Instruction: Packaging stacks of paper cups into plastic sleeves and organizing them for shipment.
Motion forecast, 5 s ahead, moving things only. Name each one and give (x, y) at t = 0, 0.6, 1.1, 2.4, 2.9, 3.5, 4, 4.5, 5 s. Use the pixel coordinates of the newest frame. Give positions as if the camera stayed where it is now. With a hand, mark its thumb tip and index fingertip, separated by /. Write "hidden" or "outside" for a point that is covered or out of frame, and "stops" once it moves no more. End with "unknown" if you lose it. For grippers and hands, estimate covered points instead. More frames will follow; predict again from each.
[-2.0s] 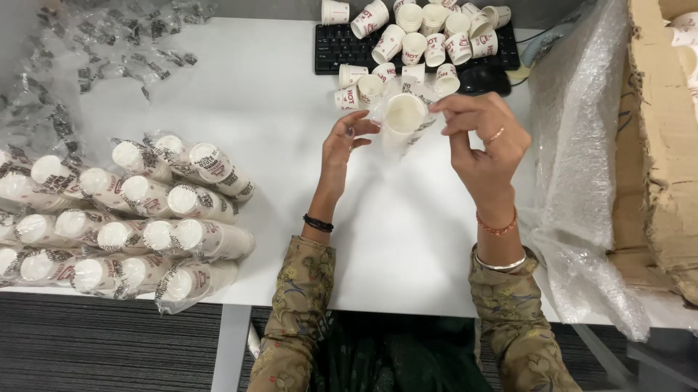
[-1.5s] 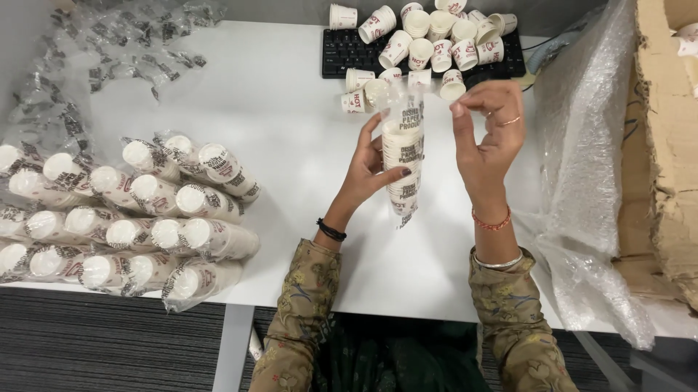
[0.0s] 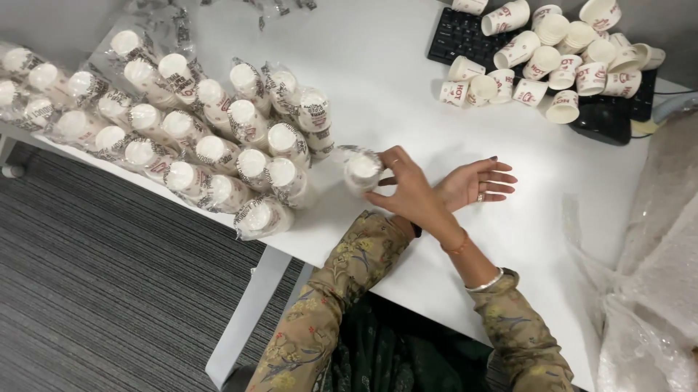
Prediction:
stack of paper cups in a plastic sleeve: (362, 172) (320, 163) stops
stack of nested white paper cups: (517, 50) (517, 50) (517, 50) (498, 169) (473, 130) (504, 167) (480, 141) (498, 166) (475, 138)
left hand: (491, 159)/(510, 171) (478, 145)/(500, 148) (436, 121)/(454, 119) (483, 169)/(488, 148) (457, 137)/(459, 118) (480, 176)/(490, 151) (465, 149)/(470, 125) (476, 177)/(487, 148) (461, 144)/(466, 124)
right hand: (367, 190)/(376, 156) (354, 176)/(342, 169) (484, 82)/(481, 73) (493, 182)/(514, 160) (500, 181)/(515, 159) (507, 183)/(538, 170) (475, 195)/(485, 179) (500, 189)/(531, 169) (503, 190)/(520, 168)

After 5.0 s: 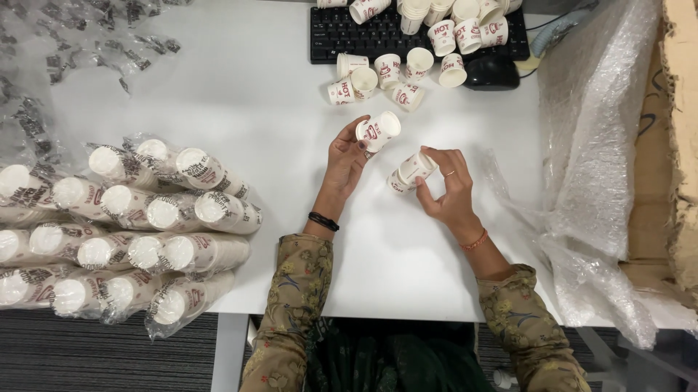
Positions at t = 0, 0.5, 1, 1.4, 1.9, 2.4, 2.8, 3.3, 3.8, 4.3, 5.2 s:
stack of nested white paper cups: (377, 131) (394, 147) (407, 162) (374, 131) (385, 147) (405, 171) (403, 176) stops
white paper cup with red print: (341, 93) (341, 93) (341, 93) (341, 93) (341, 93) (341, 93) (341, 93) (352, 93) (398, 136) (408, 171) hidden
left hand: (368, 140)/(368, 117) (385, 161)/(385, 130) (394, 178)/(397, 144) (373, 146)/(365, 121) (391, 168)/(391, 131) (405, 190)/(415, 156) (374, 137)/(364, 115) (349, 115)/(334, 81) (387, 148)/(396, 118) (416, 169)/(418, 115) (375, 21)/outside
right hand: (420, 174)/(426, 148) (408, 179)/(428, 147) (415, 178)/(428, 155) (430, 167)/(437, 147) (410, 180)/(408, 158) (432, 177)/(434, 144) (436, 174)/(438, 141) (438, 158)/(437, 141) (443, 150)/(442, 135) (446, 150)/(444, 134) (455, 139)/(449, 129)

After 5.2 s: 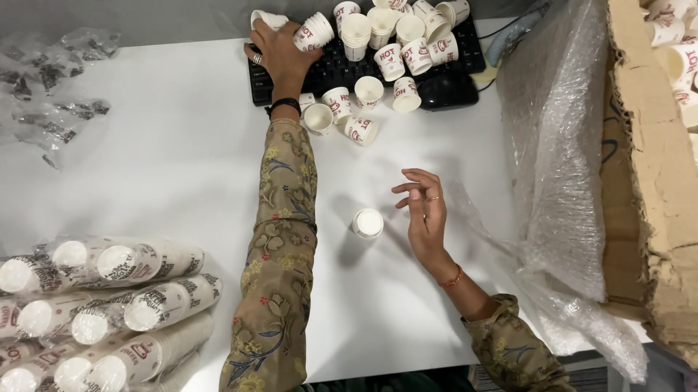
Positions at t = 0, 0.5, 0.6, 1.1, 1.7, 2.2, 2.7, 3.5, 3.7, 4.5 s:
bunch of nested paper cups printed HOT: (312, 33) (274, 71) (260, 91) (305, 204) (350, 270) (362, 267) (350, 265) (290, 232) (307, 239) (340, 277)
left hand: (320, 54)/(301, 31) (289, 78)/(281, 76) (277, 100)/(269, 90) (317, 198)/(297, 176) (363, 257)/(359, 222) (361, 262)/(359, 223) (364, 264)/(358, 230) (325, 226)/(304, 198) (338, 235)/(319, 202) (351, 276)/(350, 238)
right hand: (415, 189)/(408, 176) (414, 192)/(405, 178) (415, 195)/(407, 181) (400, 209)/(401, 197) (370, 271)/(374, 239) (366, 259)/(395, 247) (363, 253)/(384, 242) (376, 241)/(380, 218) (369, 248)/(377, 213) (362, 258)/(373, 255)

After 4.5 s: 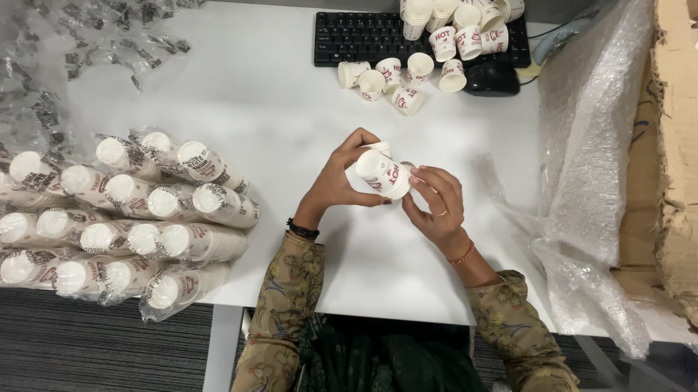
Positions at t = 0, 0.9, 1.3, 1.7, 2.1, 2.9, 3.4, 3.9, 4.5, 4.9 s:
bunch of nested paper cups printed HOT: (384, 173) (353, 151) (379, 157) (376, 150) (372, 147) (380, 165) (381, 157) (390, 164) (372, 129) (388, 137)
left hand: (385, 201)/(390, 164) (364, 171)/(363, 138) (386, 177)/(385, 147) (384, 170)/(382, 144) (379, 166)/(376, 144) (393, 188)/(393, 146) (392, 180)/(392, 141) (391, 170)/(397, 145) (377, 149)/(379, 127) (379, 150)/(372, 129)
right hand: (396, 191)/(410, 176) (412, 186)/(433, 159) (411, 180)/(417, 159) (394, 192)/(406, 162) (412, 181)/(419, 174) (416, 177)/(444, 148) (415, 177)/(435, 148) (416, 179)/(436, 158) (425, 175)/(450, 153) (409, 180)/(423, 151)

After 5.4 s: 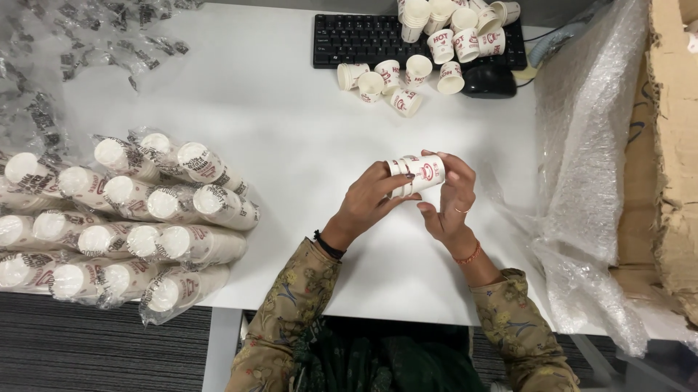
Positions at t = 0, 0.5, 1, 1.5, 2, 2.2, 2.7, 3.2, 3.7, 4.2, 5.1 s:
bunch of nested paper cups printed HOT: (412, 174) (381, 140) (400, 159) (379, 147) (412, 160) (415, 164) (415, 164) (415, 164) hidden hidden hidden
small stack of white paper cups: (351, 76) (351, 76) (351, 76) (351, 76) (351, 76) (351, 76) (351, 76) (355, 69) (471, 153) (449, 151) (468, 150)
left hand: (417, 197)/(407, 175) (379, 157)/(372, 140) (399, 174)/(391, 153) (390, 163)/(373, 130) (415, 179)/(404, 147) (420, 189)/(409, 153) (349, 99)/(338, 82) (357, 87)/(327, 56) (448, 170)/(460, 132) (430, 174)/(447, 135) (457, 172)/(464, 134)
right hand: (418, 203)/(449, 170) (436, 182)/(459, 169) (406, 189)/(424, 158) (425, 184)/(442, 170) (435, 178)/(441, 152) (437, 179)/(444, 151) (455, 162)/(472, 130) (458, 154)/(462, 129) (474, 179)/(483, 128) (490, 148)/(487, 123) (466, 164)/(467, 128)

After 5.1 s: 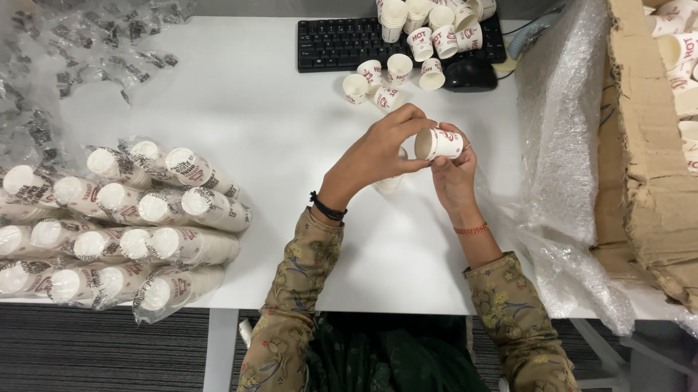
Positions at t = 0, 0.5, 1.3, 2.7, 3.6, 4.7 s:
small stack of white paper cups: (438, 144) (408, 140) (393, 155) stops
white paper cup with red print: (356, 88) (356, 88) (356, 88) (349, 92) (375, 85) (377, 77)
left hand: (431, 165)/(435, 129) (401, 163)/(424, 127) (393, 180)/(403, 147) (359, 112)/(341, 109) (368, 85)/(368, 57) (384, 36)/(382, 15)
right hand: (442, 158)/(443, 124) (459, 142)/(456, 116) (435, 156)/(464, 128) (420, 161)/(422, 127) (415, 168)/(412, 145) (411, 165)/(409, 139)

